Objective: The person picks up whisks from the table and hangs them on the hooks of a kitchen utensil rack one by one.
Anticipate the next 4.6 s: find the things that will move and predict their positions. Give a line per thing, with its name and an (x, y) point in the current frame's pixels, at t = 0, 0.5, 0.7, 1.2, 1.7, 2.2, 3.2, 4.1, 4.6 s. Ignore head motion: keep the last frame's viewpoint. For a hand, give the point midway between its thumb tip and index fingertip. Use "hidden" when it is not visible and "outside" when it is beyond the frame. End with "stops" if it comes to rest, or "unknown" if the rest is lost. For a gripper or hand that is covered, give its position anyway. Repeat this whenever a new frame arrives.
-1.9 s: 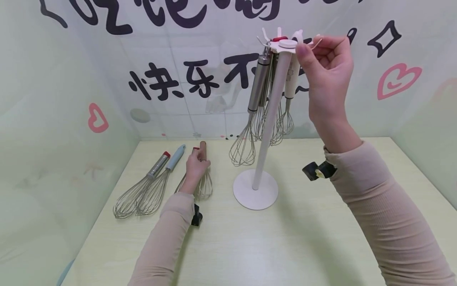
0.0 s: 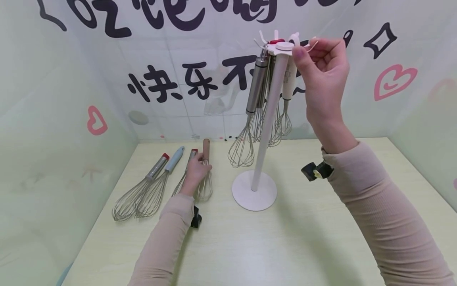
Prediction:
wooden-handled whisk: (206, 167) (205, 162) (205, 158) (202, 145) (202, 133) (205, 121) (211, 110) (218, 102) (220, 102)
left hand: (201, 159) (199, 153) (198, 149) (195, 140) (195, 128) (198, 116) (205, 101) (212, 97) (215, 95)

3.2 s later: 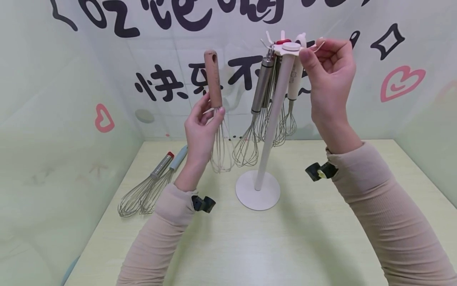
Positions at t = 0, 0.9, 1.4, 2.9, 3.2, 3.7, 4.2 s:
wooden-handled whisk: (217, 110) (225, 102) (227, 101) (242, 103) (245, 104) (248, 105) (249, 106)
left hand: (211, 100) (219, 97) (221, 95) (237, 97) (239, 98) (242, 100) (245, 99)
right hand: (302, 46) (303, 47) (294, 50) (295, 54) (294, 54) (294, 55) (297, 52)

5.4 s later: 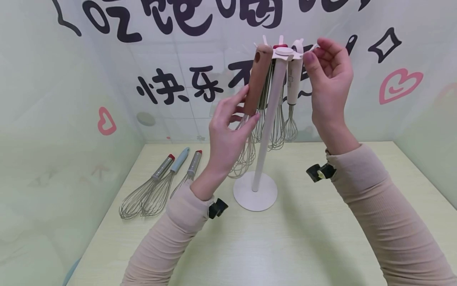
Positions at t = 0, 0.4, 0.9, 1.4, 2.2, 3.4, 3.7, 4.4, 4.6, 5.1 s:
wooden-handled whisk: (251, 110) (253, 111) (257, 111) (263, 110) (261, 110) stops
left hand: (247, 102) (250, 103) (253, 104) (256, 104) (248, 107) (210, 120) (205, 128) (197, 141) (195, 144) (191, 150)
right hand: (305, 49) (302, 47) (301, 48) (300, 47) (297, 49) (299, 50) (299, 51) (298, 52) (297, 52) (295, 53)

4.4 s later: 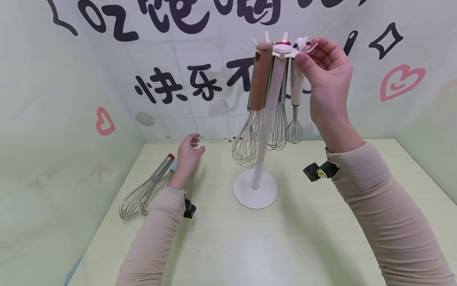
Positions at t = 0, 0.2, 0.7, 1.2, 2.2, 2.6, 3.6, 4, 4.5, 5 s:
steel whisk with red cap: (189, 184) (189, 184) (189, 184) (189, 184) (189, 178) (188, 179) (189, 177) (189, 177) (190, 171) (191, 162)
left hand: (195, 141) (193, 144) (190, 149) (186, 158) (186, 164) (186, 166) (185, 166) (186, 165) (187, 161) (189, 151)

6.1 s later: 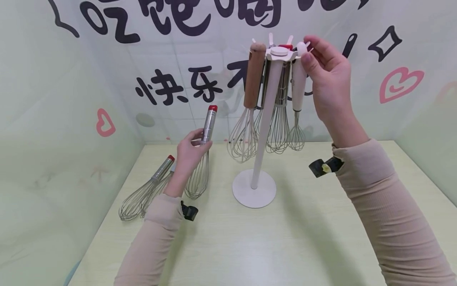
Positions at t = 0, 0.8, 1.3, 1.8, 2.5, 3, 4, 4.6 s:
steel whisk with red cap: (204, 148) (209, 129) (210, 120) (213, 114) (223, 113) (224, 111) (227, 114) (220, 114)
white utensil rack: (266, 123) (264, 123) (257, 121) stops
left hand: (202, 136) (204, 116) (204, 109) (208, 103) (219, 102) (219, 101) (223, 104) (218, 103)
right hand: (295, 45) (291, 48) (280, 52) (275, 52) (278, 54) stops

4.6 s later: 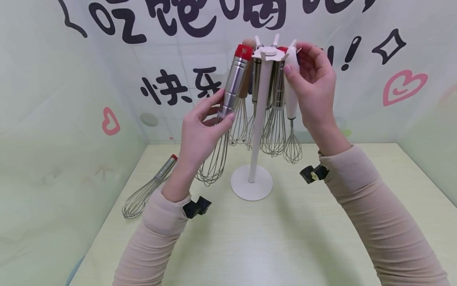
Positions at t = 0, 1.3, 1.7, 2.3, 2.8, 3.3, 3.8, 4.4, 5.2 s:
steel whisk with red cap: (224, 114) (240, 112) (243, 112) stops
left hand: (223, 103) (235, 110) (237, 112) (235, 115) (221, 115) (205, 120) (193, 128) (178, 141) (173, 158)

